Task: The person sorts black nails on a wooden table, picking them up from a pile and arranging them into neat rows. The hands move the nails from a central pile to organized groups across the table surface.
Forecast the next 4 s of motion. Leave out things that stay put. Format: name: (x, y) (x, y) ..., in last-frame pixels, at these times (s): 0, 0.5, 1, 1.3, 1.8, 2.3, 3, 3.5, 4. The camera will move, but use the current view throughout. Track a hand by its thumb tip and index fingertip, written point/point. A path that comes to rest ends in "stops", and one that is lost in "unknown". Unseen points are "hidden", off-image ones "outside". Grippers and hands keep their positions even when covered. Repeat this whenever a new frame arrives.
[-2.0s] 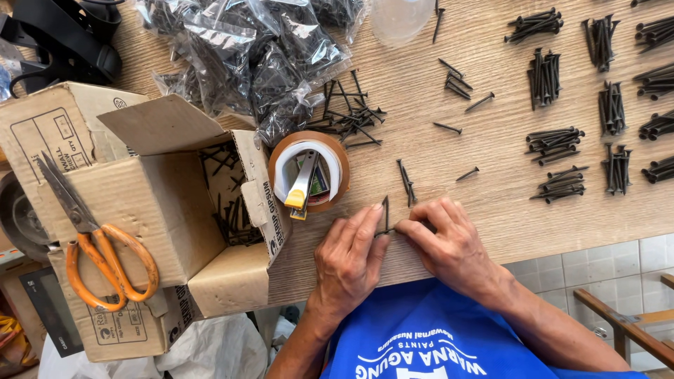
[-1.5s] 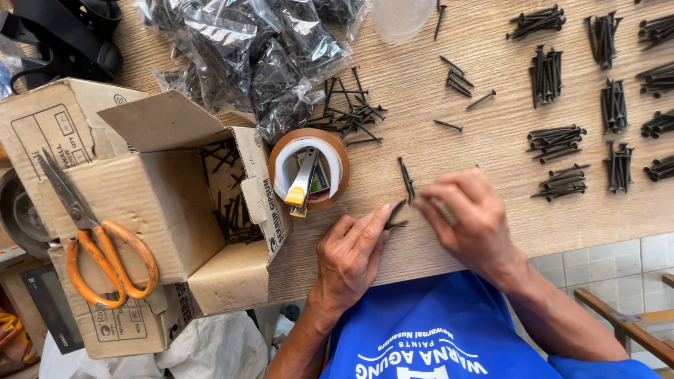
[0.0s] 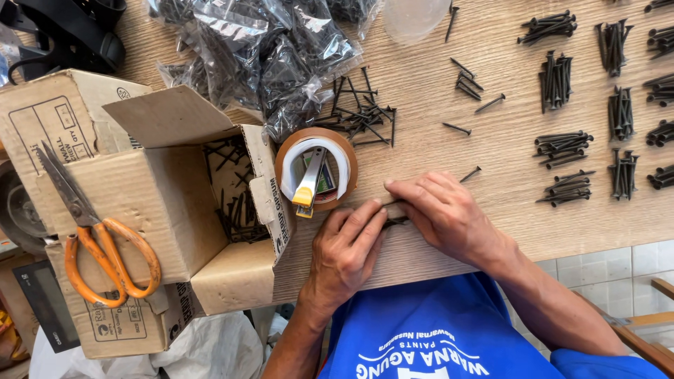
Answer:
bunch of black nails: (392, 220) (391, 218) (381, 219) (378, 221) (386, 220) (385, 221) (387, 222) (390, 232) (389, 235)
left hand: (382, 227)/(386, 211) (379, 227)/(385, 222) (376, 230)/(375, 215) (376, 230)/(374, 213) (376, 228)/(379, 222) (376, 229)/(378, 225) (378, 230)/(379, 227) (380, 239)/(383, 237) (380, 240)/(383, 239)
right hand: (402, 200)/(386, 188) (412, 199)/(402, 199) (407, 216)/(395, 214) (412, 222)/(393, 222) (400, 185)/(394, 175) (397, 161)/(398, 161) (420, 169)/(419, 160) (400, 216)/(394, 209) (401, 210)/(397, 205)

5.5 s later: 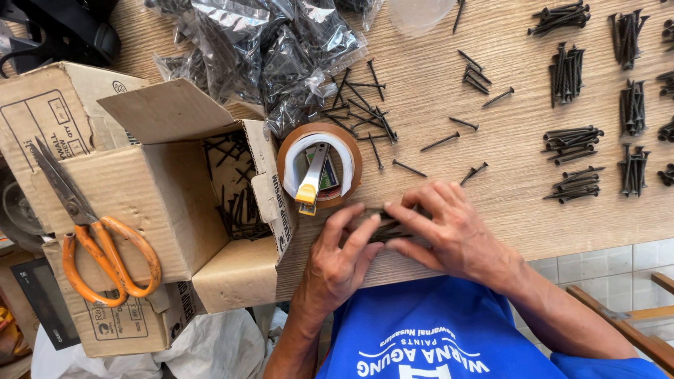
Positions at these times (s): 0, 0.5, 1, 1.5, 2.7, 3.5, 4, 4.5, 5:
bunch of black nails: (386, 226) (404, 235) (473, 236) outside outside outside hidden hidden hidden
left hand: (378, 238)/(379, 216) (385, 244)/(392, 234) (431, 256)/(443, 247) (668, 242)/outside outside (555, 174)/(549, 160) (403, 185)/(411, 168) (395, 200)/(401, 197) (395, 204)/(399, 204)
right hand: (387, 238)/(387, 210) (409, 239)/(394, 227) (464, 250)/(442, 229) outside/(672, 215) outside (577, 202)/(582, 183) (452, 149)/(436, 144) (403, 158)/(399, 149) (415, 153)/(419, 146)

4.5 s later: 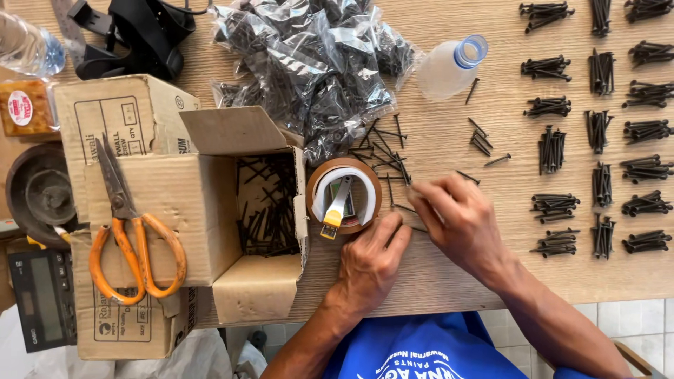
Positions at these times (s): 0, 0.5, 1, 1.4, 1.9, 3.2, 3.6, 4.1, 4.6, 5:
bunch of black nails: (411, 225) (415, 227) (413, 237) (412, 241) (411, 245) (412, 244) (409, 242) (403, 242) (408, 247) (407, 247)
left hand: (403, 231)/(408, 230) (404, 234)/(407, 235) (401, 245)/(406, 245) (404, 247)/(405, 249) (404, 251)/(400, 254) (401, 249)/(404, 240) (395, 250)/(402, 246) (396, 248)/(406, 229) (390, 254)/(403, 249) (389, 254)/(402, 250)
right hand: (413, 195)/(411, 187) (422, 193)/(427, 187) (441, 188)/(446, 182) (450, 205)/(449, 209) (425, 233)/(425, 235) (437, 244)/(433, 242) (444, 210)/(446, 204) (422, 243)/(406, 238) (429, 210)/(422, 198) (428, 174)/(422, 161)

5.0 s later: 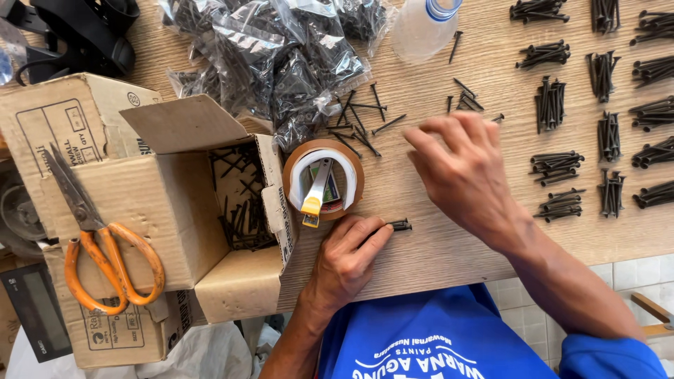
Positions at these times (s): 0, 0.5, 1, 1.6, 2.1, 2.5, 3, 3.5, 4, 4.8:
bunch of black nails: (397, 225) (397, 225) (396, 226) (396, 226) (396, 227) (396, 226) (395, 225) (422, 244) (499, 241) (494, 221)
left hand: (379, 234)/(393, 229) (380, 233)/(391, 229) (379, 235)/(392, 230) (378, 234)/(390, 231) (380, 235)/(390, 231) (380, 233)/(391, 226) (385, 233)/(393, 219) (410, 257)/(423, 248) (498, 239)/(497, 222) (455, 61)/(481, 12)
right hand: (413, 145)/(404, 132) (378, 121)/(384, 120) (394, 131)/(396, 136) (368, 146)/(363, 130) (391, 171)/(387, 159) (388, 166)/(395, 151) (397, 233)/(392, 214) (440, 256)/(421, 239) (514, 249)/(499, 231) (494, 230)/(499, 211)

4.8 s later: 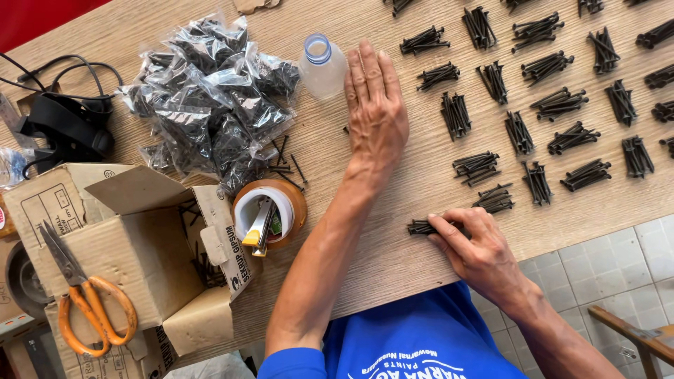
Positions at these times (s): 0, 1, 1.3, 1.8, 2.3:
bunch of black nails: (430, 226) (416, 225) (416, 225) hidden hidden
cluster of loose black nails: hidden (369, 121) (344, 144) (299, 170) (291, 180)
left hand: (375, 94)/(380, 53) (348, 193)/(343, 164) (371, 212)/(339, 186) (374, 227)/(349, 215) (363, 219)/(337, 207)
right hand: (432, 235)/(431, 217) (342, 157)/(343, 106) (326, 169)/(308, 132) (278, 178)/(270, 140) (265, 200)/(258, 180)

